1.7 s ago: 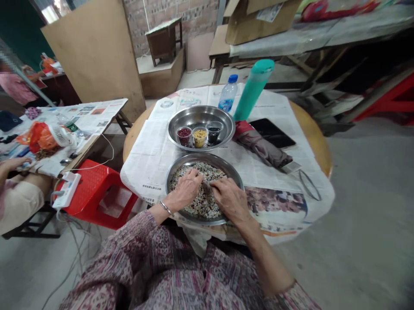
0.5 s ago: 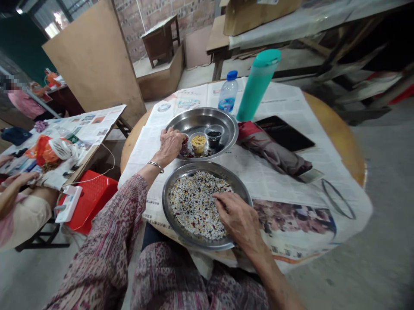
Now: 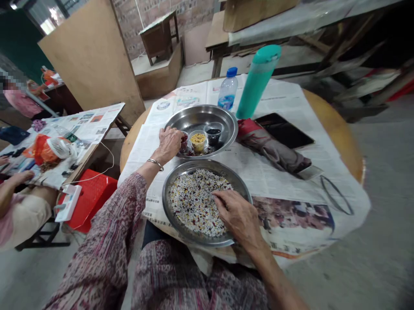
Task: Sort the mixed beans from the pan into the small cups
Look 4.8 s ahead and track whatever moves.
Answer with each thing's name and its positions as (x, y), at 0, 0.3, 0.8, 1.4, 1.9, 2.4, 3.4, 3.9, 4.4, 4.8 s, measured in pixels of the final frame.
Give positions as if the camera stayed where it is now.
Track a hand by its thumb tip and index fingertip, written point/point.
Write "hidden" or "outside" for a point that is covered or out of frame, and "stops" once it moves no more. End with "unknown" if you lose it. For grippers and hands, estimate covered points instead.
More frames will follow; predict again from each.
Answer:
left hand: (179, 139)/(182, 142) (179, 137)/(182, 139) (195, 183)/(198, 186) (201, 206)/(201, 186) (202, 213)/(209, 204) (198, 196)/(207, 197) (214, 193)/(216, 178) (217, 224)/(225, 209) (197, 191)/(202, 193) (205, 215)/(211, 206)
right hand: (217, 198)/(210, 195) (216, 197)/(211, 195) (207, 201)/(207, 191) (219, 197)/(211, 191) (225, 195)/(213, 189) (226, 195)/(214, 189) (227, 194)/(216, 189) (231, 193)/(220, 188) (231, 194)/(220, 188) (222, 195)/(216, 190)

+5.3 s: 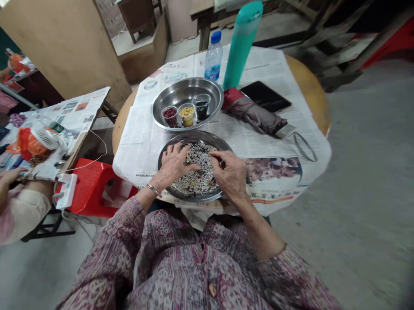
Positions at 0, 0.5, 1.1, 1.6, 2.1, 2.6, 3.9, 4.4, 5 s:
left hand: (197, 164)/(192, 149) (214, 185)/(214, 178) (188, 178)/(185, 164) (201, 160)/(207, 159) (213, 177)/(215, 160) (199, 176)/(192, 151) (196, 172)/(190, 155) (182, 166)/(188, 167) (189, 165)/(194, 166)
right hand: (214, 157)/(207, 155) (216, 157)/(209, 155) (214, 158)/(207, 155) (215, 157)/(208, 156) (213, 158)/(207, 154) (196, 169)/(192, 155) (193, 161)/(190, 155) (193, 160)/(190, 158) (195, 138)/(192, 139)

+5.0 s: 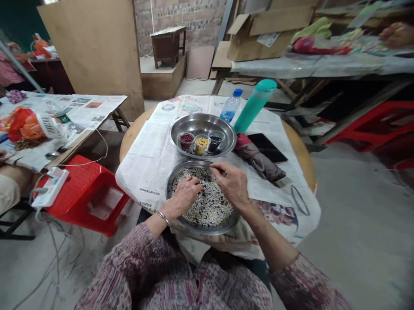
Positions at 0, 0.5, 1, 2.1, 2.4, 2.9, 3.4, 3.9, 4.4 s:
left hand: (198, 190)/(201, 192) (199, 190)/(202, 192) (199, 190)/(203, 191) (195, 207)/(194, 188) (193, 199)/(200, 198) (200, 199)/(202, 189) (198, 191)/(202, 175) (198, 199)/(200, 200) (187, 202)/(189, 204)
right hand: (212, 167)/(208, 166) (202, 142)/(196, 141) (202, 141)/(198, 142) (211, 190)/(208, 186) (206, 193)/(198, 192) (209, 203)/(205, 196) (209, 188)/(205, 180) (208, 203)/(201, 199) (202, 190)/(199, 190)

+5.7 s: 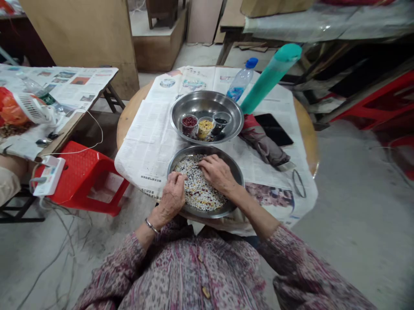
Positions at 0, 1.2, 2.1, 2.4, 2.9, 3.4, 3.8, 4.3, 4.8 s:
right hand: (200, 168)/(196, 168) (208, 176)/(203, 171) (204, 190)/(195, 189) (190, 175)/(188, 167) (206, 180)/(200, 180) (198, 190)/(193, 190) (211, 201)/(212, 208) (194, 165)/(194, 158) (189, 196)/(186, 192)

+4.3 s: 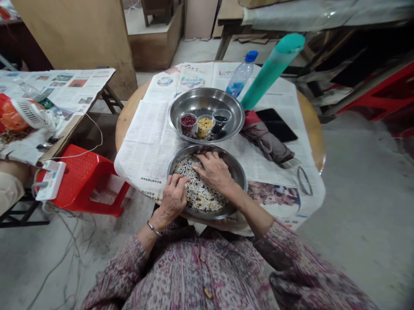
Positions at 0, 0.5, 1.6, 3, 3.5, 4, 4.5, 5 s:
left hand: (183, 185)/(191, 181) (179, 186)/(187, 180) (180, 185)/(189, 181) (202, 194)/(210, 191) (208, 177)/(207, 161) (214, 197)/(217, 201) (195, 168)/(203, 168) (204, 185)/(210, 185)
right hand: (194, 166)/(194, 157) (190, 197)/(187, 193) (206, 185)/(205, 178) (221, 186)/(213, 181) (227, 185)/(219, 176) stops

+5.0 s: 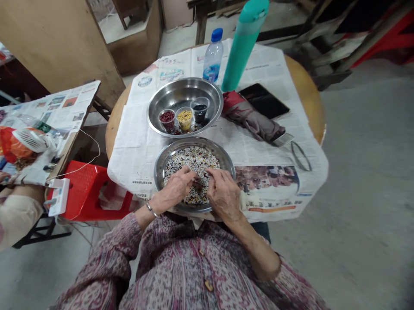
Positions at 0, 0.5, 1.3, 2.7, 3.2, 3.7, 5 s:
left hand: (191, 180)/(198, 180) (185, 165)/(193, 162) (210, 183)/(214, 167) (206, 179)/(203, 155) (181, 190)/(186, 184) (174, 175)/(179, 174) (167, 177)/(171, 163)
right hand: (213, 178)/(204, 170) (215, 178)/(205, 168) (214, 178)/(206, 168) (212, 177)/(205, 168) (208, 178)/(203, 170) (192, 175)/(186, 172) (178, 188)/(175, 184)

